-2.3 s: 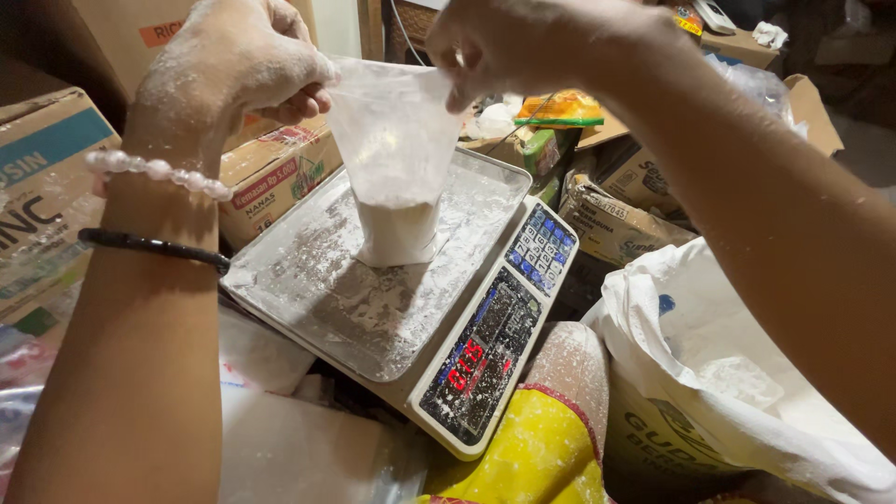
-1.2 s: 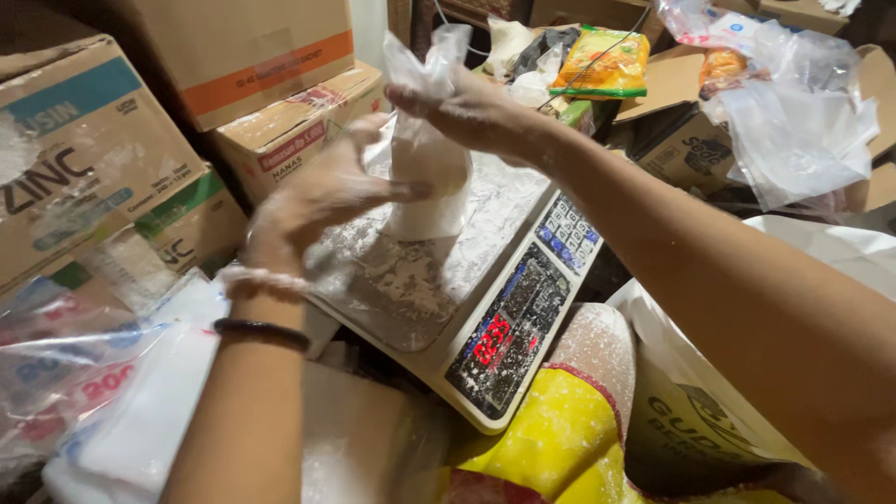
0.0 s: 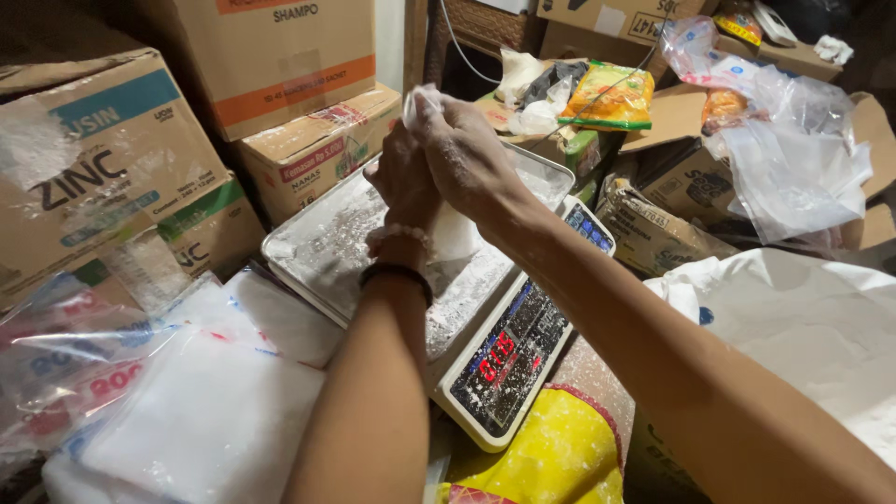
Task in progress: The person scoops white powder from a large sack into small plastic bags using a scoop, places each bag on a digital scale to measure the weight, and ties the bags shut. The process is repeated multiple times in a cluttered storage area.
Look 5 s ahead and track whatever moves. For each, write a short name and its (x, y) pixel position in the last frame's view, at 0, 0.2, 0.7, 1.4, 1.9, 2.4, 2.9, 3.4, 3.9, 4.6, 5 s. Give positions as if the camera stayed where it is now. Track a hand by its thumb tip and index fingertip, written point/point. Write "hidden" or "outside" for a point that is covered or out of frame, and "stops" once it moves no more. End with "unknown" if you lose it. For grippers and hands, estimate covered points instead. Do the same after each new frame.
small clear plastic bag of white powder: (452, 228) (441, 229) (438, 237) (442, 235) (427, 217) (446, 215) (459, 199) (430, 170) (450, 170) (425, 235) (420, 245)
left hand: (447, 126)/(423, 123) (446, 120)/(433, 126) (450, 121)/(443, 149) (458, 170)/(450, 174) (451, 137)/(460, 155) (439, 152)/(465, 127) (413, 141)/(419, 141) (429, 150)/(421, 161) (421, 154)/(411, 165) (401, 196)/(408, 179) (414, 184)/(414, 175)
right hand: (426, 98)/(407, 136) (412, 121)/(409, 160) (419, 147)/(403, 148) (433, 170)/(375, 120) (460, 147)/(462, 139) (452, 108)/(444, 110) (449, 113)/(444, 130) (439, 160)/(426, 169) (424, 169)/(401, 200) (412, 181)/(437, 125) (438, 167)/(420, 157)

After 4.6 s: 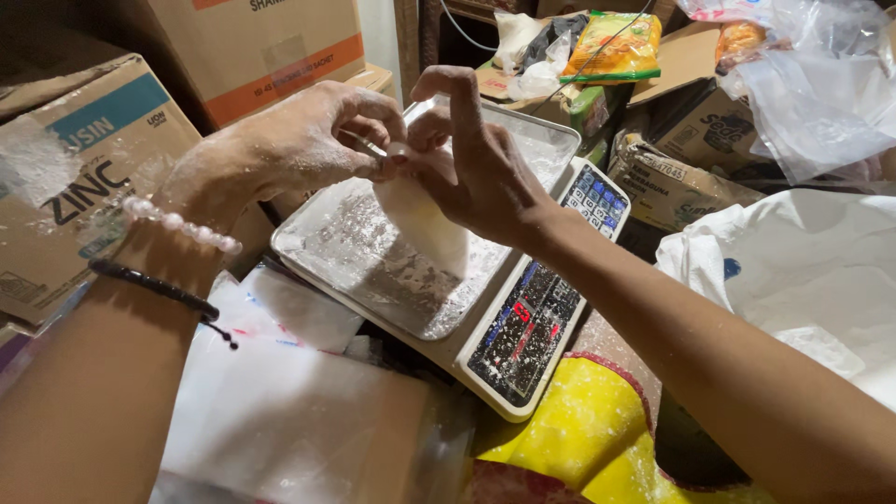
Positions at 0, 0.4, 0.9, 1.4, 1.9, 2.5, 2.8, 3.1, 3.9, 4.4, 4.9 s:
small clear plastic bag of white powder: (424, 213) (421, 224) (425, 224) (428, 228) (427, 225) (444, 226) (441, 225) (441, 228) (444, 234) (450, 235) (441, 239)
left hand: (396, 176)/(402, 158) (409, 162)/(408, 154) (412, 154)/(414, 152) (414, 155)/(416, 149) (412, 137)/(418, 151) (433, 137)/(427, 146) (424, 161)/(443, 133) (429, 161)/(440, 150) (429, 167)/(437, 149) (431, 166)/(440, 151) (432, 165)/(438, 140)
right hand: (405, 159)/(422, 97) (430, 142)/(411, 134) (429, 137)/(432, 138) (431, 137)/(436, 135) (427, 153)/(415, 139) (426, 152)/(426, 141) (424, 134)/(434, 137) (419, 131)/(428, 137) (430, 114)/(437, 113) (437, 128)/(417, 147) (409, 120)/(416, 141)

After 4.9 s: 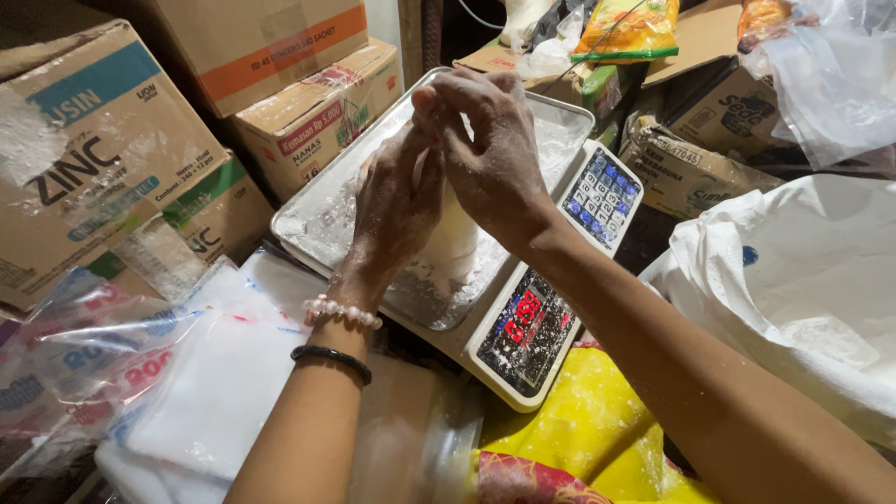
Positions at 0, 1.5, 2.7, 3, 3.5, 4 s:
small clear plastic bag of white powder: (448, 228) (455, 226) (450, 224) (453, 218) (467, 202) (502, 220)
left hand: (440, 147)/(446, 119) (442, 119)/(450, 105) (439, 134)/(447, 118) (442, 127)/(447, 116) (415, 97)/(447, 115) (455, 88)/(489, 116)
right hand: (416, 97)/(423, 121) (434, 122)/(427, 94) (418, 93)/(421, 132) (435, 92)/(418, 120) (522, 134)/(473, 144) (552, 135)/(475, 167)

